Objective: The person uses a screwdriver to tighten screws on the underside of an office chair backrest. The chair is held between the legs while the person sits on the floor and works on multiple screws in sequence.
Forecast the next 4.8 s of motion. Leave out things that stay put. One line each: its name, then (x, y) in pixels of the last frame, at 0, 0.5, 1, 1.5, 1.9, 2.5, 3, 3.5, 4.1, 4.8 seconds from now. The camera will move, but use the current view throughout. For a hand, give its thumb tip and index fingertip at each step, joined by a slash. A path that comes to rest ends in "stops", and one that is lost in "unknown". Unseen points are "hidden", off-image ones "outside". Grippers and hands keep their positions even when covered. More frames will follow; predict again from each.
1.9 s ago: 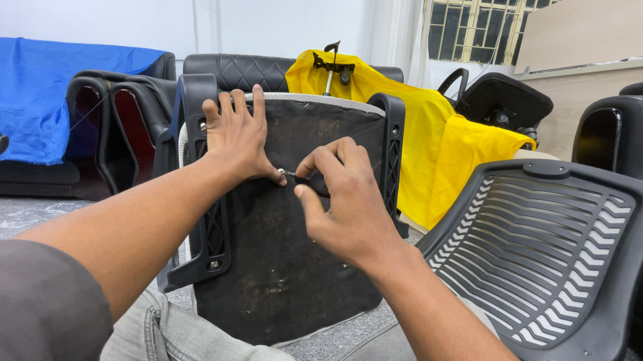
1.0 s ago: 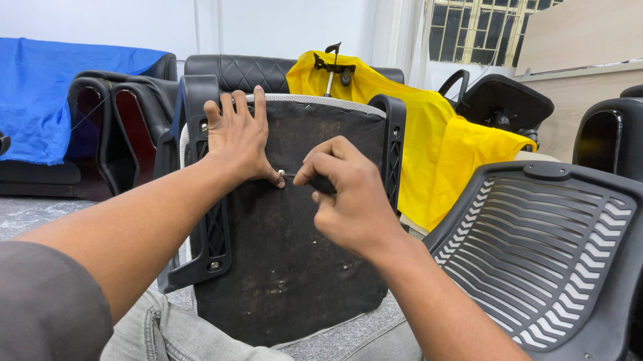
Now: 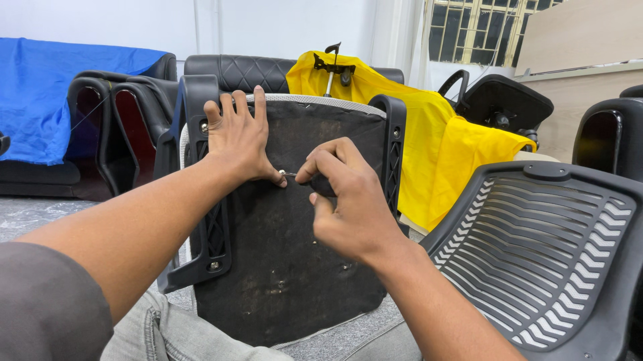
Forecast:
right hand: (320, 197)/(306, 181) (315, 196)/(305, 178) (330, 191)/(315, 176) (329, 197)/(305, 186) (316, 182)/(325, 167) (309, 185)/(311, 168) (314, 187)/(315, 167) (306, 192)/(305, 175) (319, 193)/(301, 181) (318, 204)/(296, 196)

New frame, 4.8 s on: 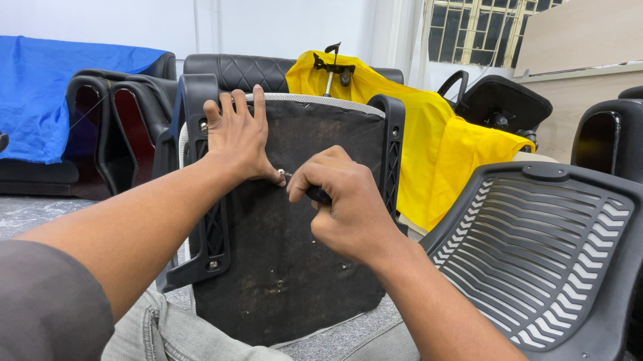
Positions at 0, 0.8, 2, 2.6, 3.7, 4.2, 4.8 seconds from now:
black-handled screwdriver: (314, 193) (319, 175) (328, 179) (334, 181) (321, 183) stops
left hand: (278, 189)/(251, 88) (279, 190)/(251, 88) (280, 190)/(251, 88) (280, 189)/(251, 88) (278, 189)/(260, 89) (277, 187)/(267, 97) (278, 187)/(266, 96)
right hand: (319, 203)/(297, 195) (317, 186)/(312, 169) (309, 180)/(328, 170) (303, 177)/(334, 171) (325, 188)/(312, 177) (325, 192)/(310, 181) (329, 196)/(312, 177)

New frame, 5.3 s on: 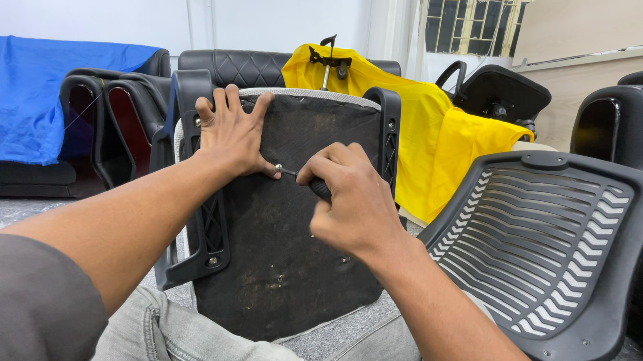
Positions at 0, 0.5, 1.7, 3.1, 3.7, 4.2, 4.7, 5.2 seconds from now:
right hand: (328, 200)/(310, 184) (319, 204)/(316, 182) (316, 191)/(314, 171) (325, 197)/(305, 178) (315, 188)/(310, 165) (314, 193)/(297, 178) (328, 193)/(311, 185) (322, 190)/(304, 171)

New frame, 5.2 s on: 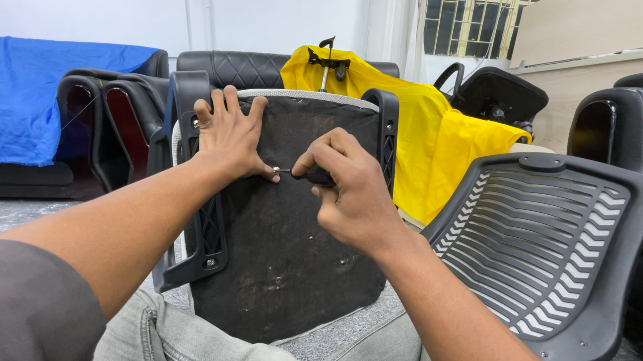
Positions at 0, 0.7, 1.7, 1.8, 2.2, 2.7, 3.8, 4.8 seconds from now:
black-handled screwdriver: (315, 175) (345, 168) (338, 245) (338, 246) (361, 248) (433, 273) outside outside
small silver screw: (275, 169) (280, 169) (290, 179) (292, 178) (317, 179) (384, 201) outside hidden
black chair seat with armrests: (284, 214) (288, 213) (298, 213) (298, 214) (291, 208) (284, 206) (289, 201) (283, 207)
left hand: (272, 185)/(256, 103) (276, 185)/(258, 103) (288, 189)/(280, 99) (287, 190)/(279, 99) (284, 184)/(268, 98) (283, 166)/(247, 82) (304, 114)/(278, 70) (331, 139)/(303, 87)
right hand: (321, 190)/(303, 171) (338, 157)/(352, 142) (291, 176)/(296, 190) (292, 176)/(296, 190) (317, 184)/(322, 192) (386, 209)/(395, 207) outside (537, 332)/(539, 330)

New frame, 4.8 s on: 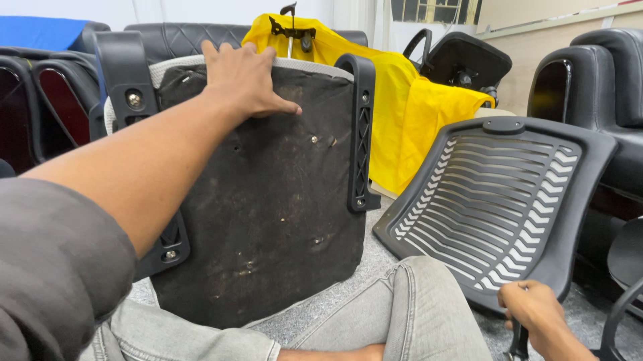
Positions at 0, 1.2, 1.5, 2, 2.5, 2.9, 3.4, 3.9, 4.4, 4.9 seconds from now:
black-handled screwdriver: (519, 339) (388, 163) (380, 162) (367, 167) (355, 157) (352, 163) (362, 164) (366, 169) stops
black chair seat with armrests: (251, 191) (256, 199) (257, 199) (258, 200) (259, 201) (258, 201) (256, 198) (259, 198) stops
left hand: (297, 116)/(264, 60) (311, 124)/(279, 73) (310, 125)/(279, 81) (311, 124)/(280, 81) (312, 126)/(281, 79) (312, 126)/(282, 80) (304, 140)/(284, 62) (308, 151)/(289, 54) stops
right hand: (503, 296)/(505, 294) (390, 169)/(422, 164) (379, 168)/(389, 158) (370, 165)/(376, 168) (360, 140)/(364, 171) (351, 180)/(353, 157) (359, 179)/(364, 154) (365, 181)/(378, 165) (364, 185)/(376, 168) (355, 180)/(368, 162)

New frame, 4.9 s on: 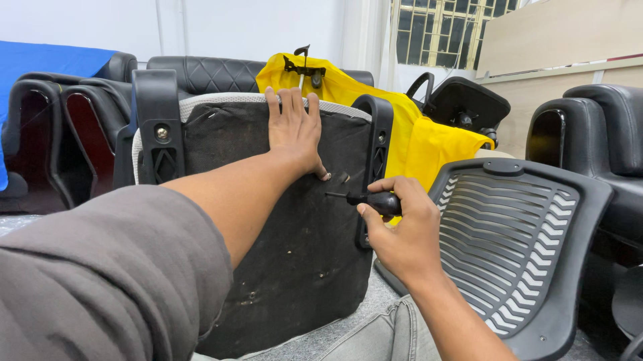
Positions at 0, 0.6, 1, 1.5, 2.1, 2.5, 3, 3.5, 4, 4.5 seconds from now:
black-handled screwdriver: (373, 201) (384, 191) (383, 194) (374, 195) (374, 200) (372, 204) (372, 196) (369, 197) (377, 224) (389, 207)
right hand: (365, 209)/(377, 192) (379, 188)/(399, 185) (377, 189)/(398, 191) (371, 206)/(374, 184) (383, 215)/(373, 189) (385, 222)/(367, 197) (380, 210)/(380, 191) (382, 214)/(364, 192) (405, 227)/(402, 217) (410, 208)/(416, 203)

